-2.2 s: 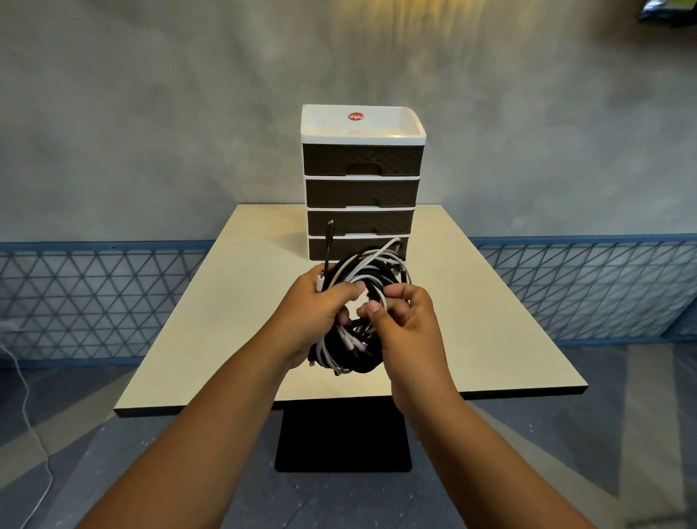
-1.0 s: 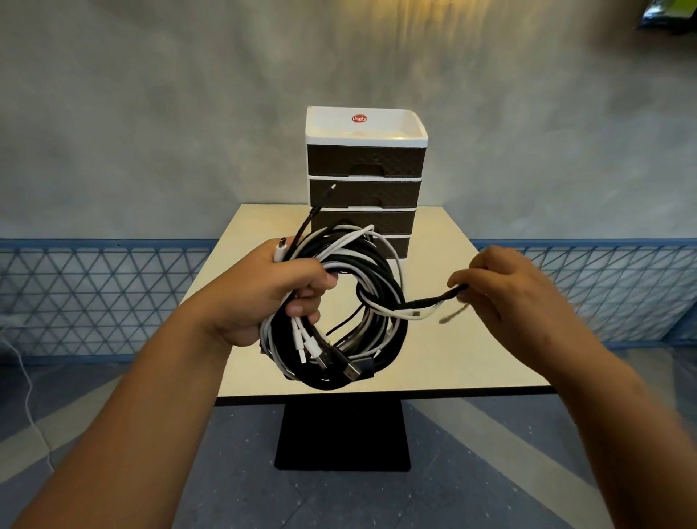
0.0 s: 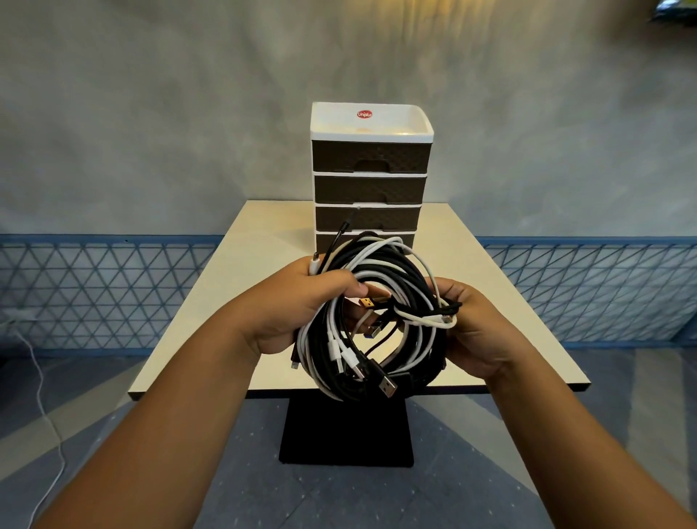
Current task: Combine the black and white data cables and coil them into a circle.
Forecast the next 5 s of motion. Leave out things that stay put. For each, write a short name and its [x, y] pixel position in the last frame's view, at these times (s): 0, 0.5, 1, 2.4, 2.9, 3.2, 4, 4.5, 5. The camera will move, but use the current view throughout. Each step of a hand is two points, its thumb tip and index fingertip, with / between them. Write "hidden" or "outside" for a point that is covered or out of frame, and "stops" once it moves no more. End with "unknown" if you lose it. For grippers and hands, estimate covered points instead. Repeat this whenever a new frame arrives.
coil of black and white data cables: [372, 316] [349, 306] [350, 316] [364, 300] [368, 322] [357, 316] [348, 325] stops
left hand: [368, 289]/[382, 282] [350, 281]/[356, 282] [355, 293]/[362, 298] [351, 280]/[341, 289] [356, 305]/[348, 313] [348, 304]/[338, 304] [345, 307]/[344, 310] [329, 285]/[338, 292] [342, 291]/[342, 289]
right hand: [406, 318]/[393, 293] [389, 319]/[360, 288] [372, 311]/[374, 308] [433, 395]/[398, 346] [447, 321]/[436, 299] [377, 276]/[370, 268] [349, 283]/[341, 285] [352, 286]/[350, 288] [354, 295]/[349, 286]

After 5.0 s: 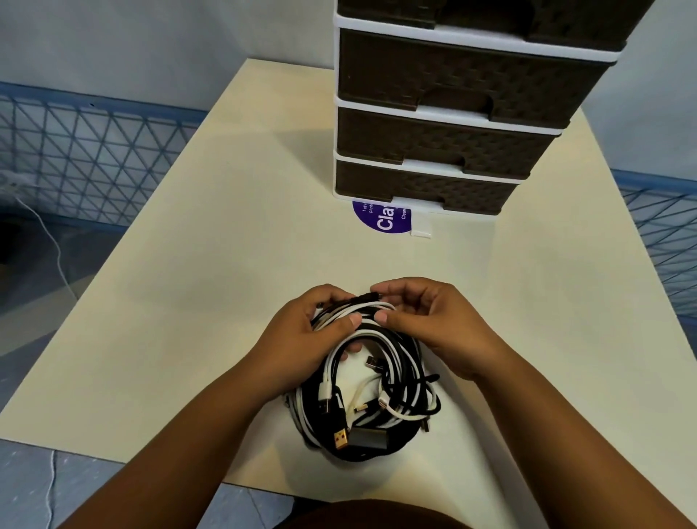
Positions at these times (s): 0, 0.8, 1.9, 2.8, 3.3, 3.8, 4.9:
coil of black and white data cables: [363, 377] [365, 378] [361, 371] [363, 372] [368, 372] [369, 371] [367, 363]
left hand: [358, 314]/[360, 305] [362, 315]/[357, 292] [345, 293]/[355, 302] [344, 292]/[354, 305] [350, 293]/[361, 307] [355, 292]/[362, 308] [353, 278]/[365, 294]
right hand: [380, 317]/[374, 292] [381, 296]/[371, 301] [373, 287]/[374, 312] [375, 296]/[373, 307] [382, 291]/[360, 305] [387, 307]/[387, 310] [388, 301]/[381, 283]

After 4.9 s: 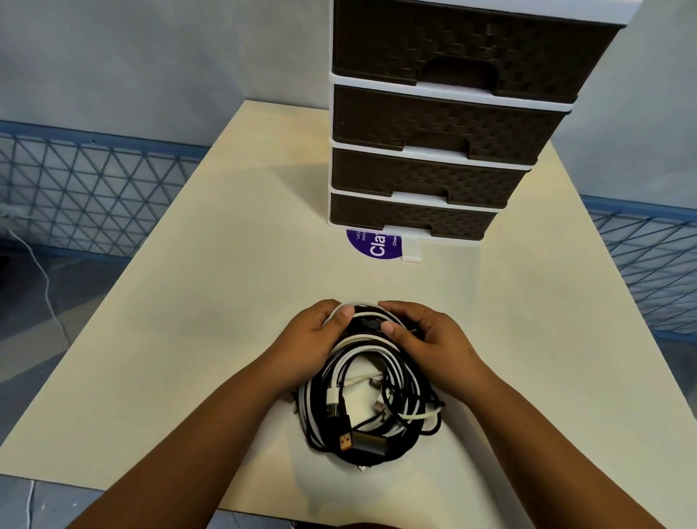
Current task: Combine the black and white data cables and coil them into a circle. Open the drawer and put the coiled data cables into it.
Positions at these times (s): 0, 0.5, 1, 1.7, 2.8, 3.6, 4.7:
brown woven-pattern plastic drawer: [411, 217] [411, 217] [411, 217] [411, 217] [416, 218] [413, 255] [415, 262]
left hand: [350, 302]/[361, 317] [319, 280]/[334, 273] [331, 343]/[330, 303] [346, 337]/[334, 298] outside outside [361, 362]/[340, 350]
right hand: [383, 323]/[376, 307] [403, 316]/[394, 296] [382, 347]/[381, 310] [392, 344]/[390, 311] [422, 218]/[422, 221] [421, 253]/[407, 256] [393, 381]/[422, 382]

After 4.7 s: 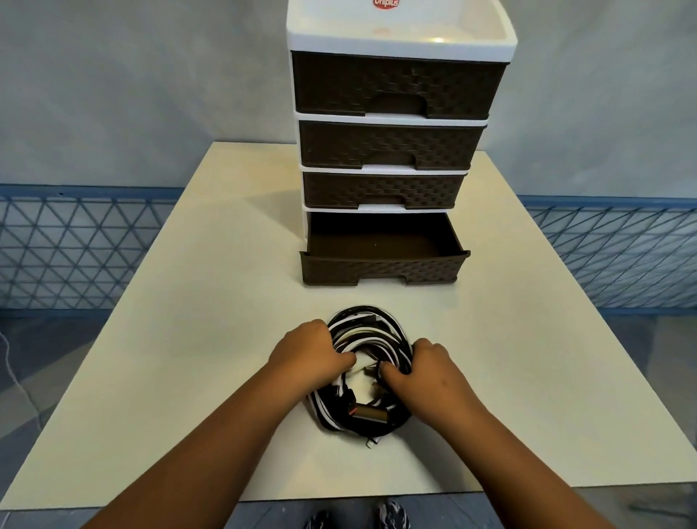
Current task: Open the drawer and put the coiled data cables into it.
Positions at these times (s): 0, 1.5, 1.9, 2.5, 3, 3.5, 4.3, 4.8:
coil of black and white data cables: [362, 372] [388, 240] [386, 241] [381, 241] [380, 239] [382, 236] [382, 231] [386, 220]
left hand: [351, 352]/[331, 345] [377, 238]/[377, 246] [377, 245]/[370, 257] [364, 241]/[360, 251] [366, 239]/[361, 248] [363, 232]/[358, 243] [372, 251]/[357, 234] [333, 267]/[307, 235]
right hand: [381, 362]/[407, 360] [409, 234]/[406, 239] [402, 241]/[401, 249] [404, 219]/[405, 227] [400, 209]/[403, 220] [410, 203]/[410, 218] [409, 235]/[400, 237] [447, 254]/[460, 232]

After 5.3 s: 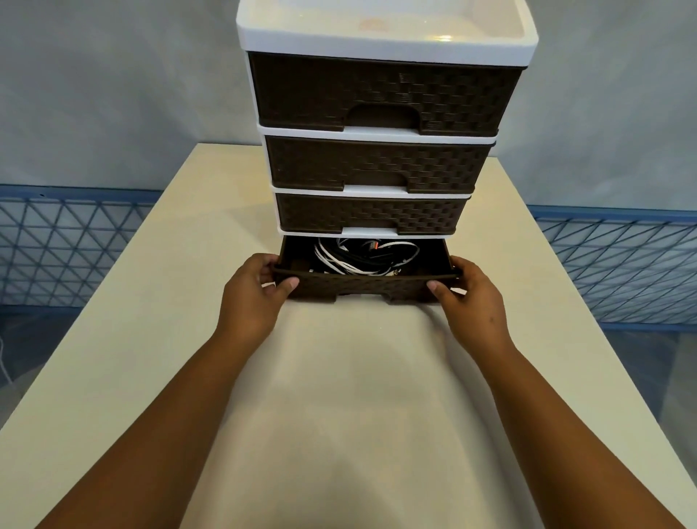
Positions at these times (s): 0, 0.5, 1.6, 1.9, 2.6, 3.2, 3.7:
coil of black and white data cables: [365, 256] [350, 248] [347, 249] [352, 246] [352, 246] hidden hidden
brown woven-pattern plastic drawer: [366, 278] [364, 267] [363, 267] [365, 267] [365, 256] stops
left hand: [294, 278]/[279, 259] [297, 265]/[282, 247] [296, 265]/[282, 247] [296, 264]/[279, 245] [293, 247]/[273, 222] [295, 235]/[285, 219] [294, 235]/[286, 220]
right hand: [433, 281]/[449, 257] [385, 255]/[377, 244] [371, 249]/[387, 261] [390, 250]/[400, 245] [422, 255]/[442, 223] [425, 244]/[436, 225] [423, 246]/[438, 227]

